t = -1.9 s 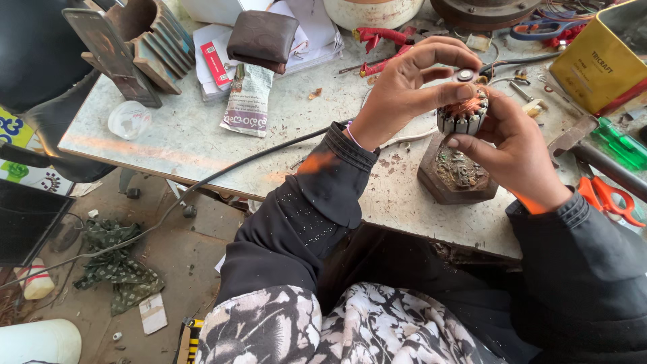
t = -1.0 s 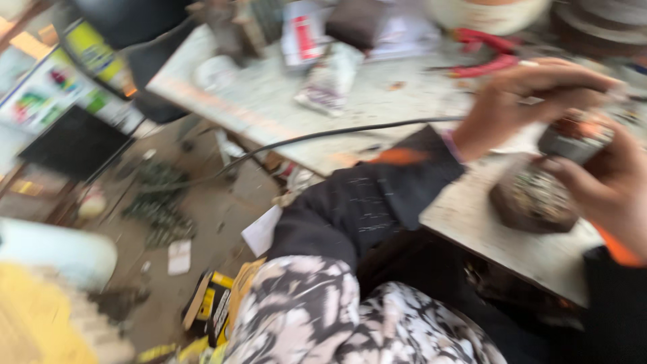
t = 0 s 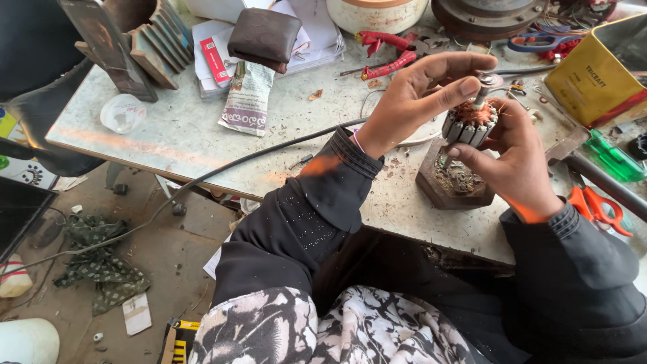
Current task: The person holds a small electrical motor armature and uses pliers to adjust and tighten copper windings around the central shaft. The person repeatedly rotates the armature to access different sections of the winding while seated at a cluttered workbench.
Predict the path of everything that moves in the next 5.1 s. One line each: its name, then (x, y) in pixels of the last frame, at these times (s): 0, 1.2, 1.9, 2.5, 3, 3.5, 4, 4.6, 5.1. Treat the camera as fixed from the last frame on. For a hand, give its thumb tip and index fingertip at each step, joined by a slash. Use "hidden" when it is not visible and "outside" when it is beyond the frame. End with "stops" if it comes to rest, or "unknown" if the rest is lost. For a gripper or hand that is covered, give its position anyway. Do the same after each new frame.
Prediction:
motor armature with copper windings: (470, 121) (465, 127) (471, 124) (493, 126) (482, 123) (478, 119) (477, 120) (475, 121) (472, 131)
reddish-brown washer: (490, 80) (492, 86) (496, 80) (505, 78) (510, 77) (507, 74) (505, 75) (500, 78) (482, 87)
left hand: (468, 90)/(485, 63) (461, 97)/(463, 84) (439, 77)/(451, 66) (460, 74)/(470, 53) (400, 61)/(396, 59) (370, 90)/(367, 84) (397, 76)/(399, 77) (397, 74)/(391, 70) (461, 108)/(484, 72)
right hand: (454, 150)/(483, 100) (450, 156)/(475, 108) (455, 147)/(476, 107) (475, 147)/(478, 151) (472, 152)/(487, 122) (463, 145)/(484, 113) (463, 145)/(484, 110) (460, 149)/(483, 108) (461, 162)/(482, 115)

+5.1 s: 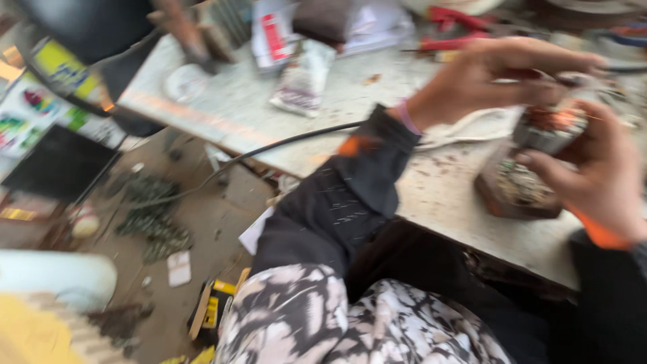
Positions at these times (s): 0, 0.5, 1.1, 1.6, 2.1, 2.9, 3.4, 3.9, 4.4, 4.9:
motor armature with copper windings: (549, 128) (566, 135) (542, 124) (541, 122) (541, 122) hidden hidden (530, 168) (561, 144) (560, 150)
reddish-brown washer: (574, 80) (505, 74) (459, 70) hidden hidden hidden hidden hidden hidden hidden
left hand: (544, 102)/(580, 63) (527, 60)/(534, 45) (457, 67)/(450, 63) (456, 58)/(461, 54) (454, 70)/(460, 66) (436, 116)/(441, 118) unknown
right hand: (529, 161)/(565, 111) (534, 159)/(544, 151) (520, 151)/(552, 109) stops

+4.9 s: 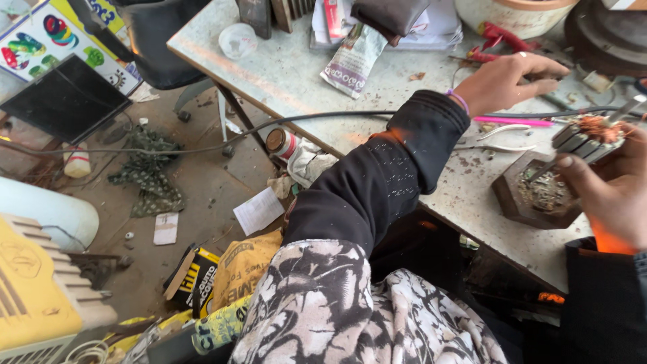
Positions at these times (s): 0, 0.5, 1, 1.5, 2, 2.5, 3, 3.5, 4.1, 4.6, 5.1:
motor armature with copper windings: (589, 139) (580, 126) (591, 129) (610, 143) (594, 127) (596, 119) (598, 125) (596, 133) (594, 128) (527, 43) (451, 175)
left hand: (557, 91)/(569, 69) (585, 116)/(609, 100) (592, 115)/(616, 97) (622, 124)/(641, 111) (607, 109)/(617, 106) (587, 110)/(613, 95) (598, 114)/(617, 101) (597, 134)/(617, 105) (602, 163)/(606, 111) (545, 68)/(556, 50) (471, 206)/(476, 168)
right hand: (564, 158)/(584, 144) (553, 151)/(603, 107) (572, 151)/(613, 118) (626, 153)/(622, 146) (578, 147)/(617, 125) (580, 140)/(637, 121) (584, 145)/(618, 122) (572, 162)/outside outside (630, 252)/(646, 239) (512, 147)/(503, 137)

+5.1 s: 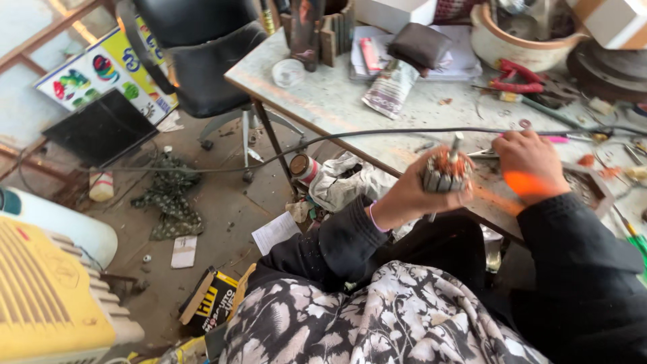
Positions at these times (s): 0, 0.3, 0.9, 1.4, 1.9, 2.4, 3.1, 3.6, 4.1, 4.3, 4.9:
motor armature with copper windings: (445, 172) (451, 191) (426, 215) (379, 183) (350, 171) (365, 217) (376, 227) (376, 223) (402, 232) (408, 239) (410, 250)
silver long-nose pliers: (487, 154) (502, 140) (520, 200) (451, 247) (484, 248) (458, 285) (464, 287) (464, 269) (451, 277) (446, 276) (429, 275)
left hand: (464, 199)/(467, 165) (466, 222)/(467, 181) (436, 242)/(438, 205) (393, 196)/(389, 176) (371, 190)/(362, 169) (382, 231)/(375, 210) (391, 243)/(384, 217) (392, 236)/(385, 213) (415, 249)/(413, 220) (417, 256)/(421, 224) (414, 267)/(422, 235)
right hand: (507, 154)/(498, 145) (515, 146)/(513, 141) (519, 189)/(532, 178) (453, 266)/(452, 239) (478, 267)/(481, 253) (452, 290)/(455, 269) (457, 281)/(461, 271) (469, 267)/(473, 256) (441, 287)/(463, 254) (434, 284)/(458, 255) (437, 297)/(429, 265)

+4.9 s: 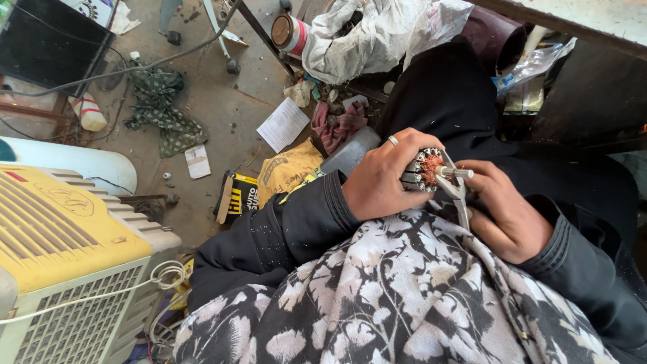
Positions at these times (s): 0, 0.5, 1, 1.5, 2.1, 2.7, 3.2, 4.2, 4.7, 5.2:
motor armature with copper windings: (424, 170) (426, 170) (419, 177) (427, 183) (434, 201) (436, 192) (431, 205) (419, 175) (397, 163) (367, 162)
silver long-nose pliers: (457, 192) (452, 187) (449, 190) (458, 181) (464, 199) (472, 191) (470, 199) (511, 157) (471, 152) (523, 65)
left hand: (434, 189)/(437, 146) (428, 188)/(434, 139) (430, 198)/(434, 159) (442, 209)/(442, 170) (441, 228)/(445, 187) (448, 225)/(450, 173) (433, 232)/(444, 204) (437, 202)/(431, 165) (422, 189)/(411, 155) (392, 176)/(379, 156)
right hand: (471, 213)/(455, 176) (439, 230)/(446, 173) (449, 221)/(446, 192) (460, 190)/(456, 166) (457, 185)/(472, 186) (468, 187)/(473, 181) (457, 187)/(471, 188) (478, 175)/(479, 168) (458, 184)/(455, 150) (479, 38)/(487, 4)

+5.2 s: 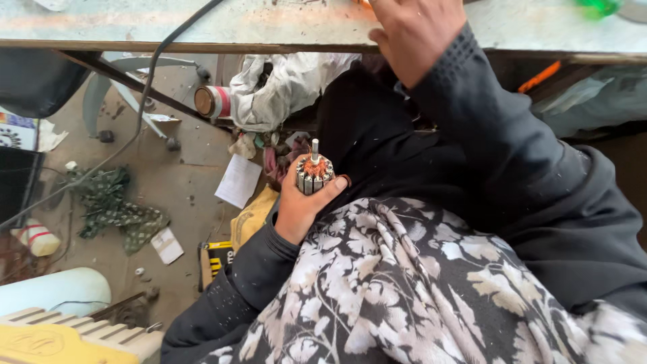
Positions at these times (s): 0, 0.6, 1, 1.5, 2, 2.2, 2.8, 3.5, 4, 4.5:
motor armature with copper windings: (314, 174) (304, 150) (294, 117) (320, 115) (321, 111) (335, 126) (612, 131) (599, 142) (589, 156) (572, 136)
silver long-nose pliers: (414, 56) outside stops
left hand: (340, 181)/(325, 165) (326, 163)/(316, 145) (317, 135)/(307, 101) (341, 130)/(331, 100) (356, 127)/(350, 102) (362, 124)/(356, 99) (606, 184)/outside (573, 170)/outside (585, 202)/(645, 119) (568, 192)/(609, 105)
right hand: (374, 38)/(368, 9) (409, 110)/(407, 95) outside unknown

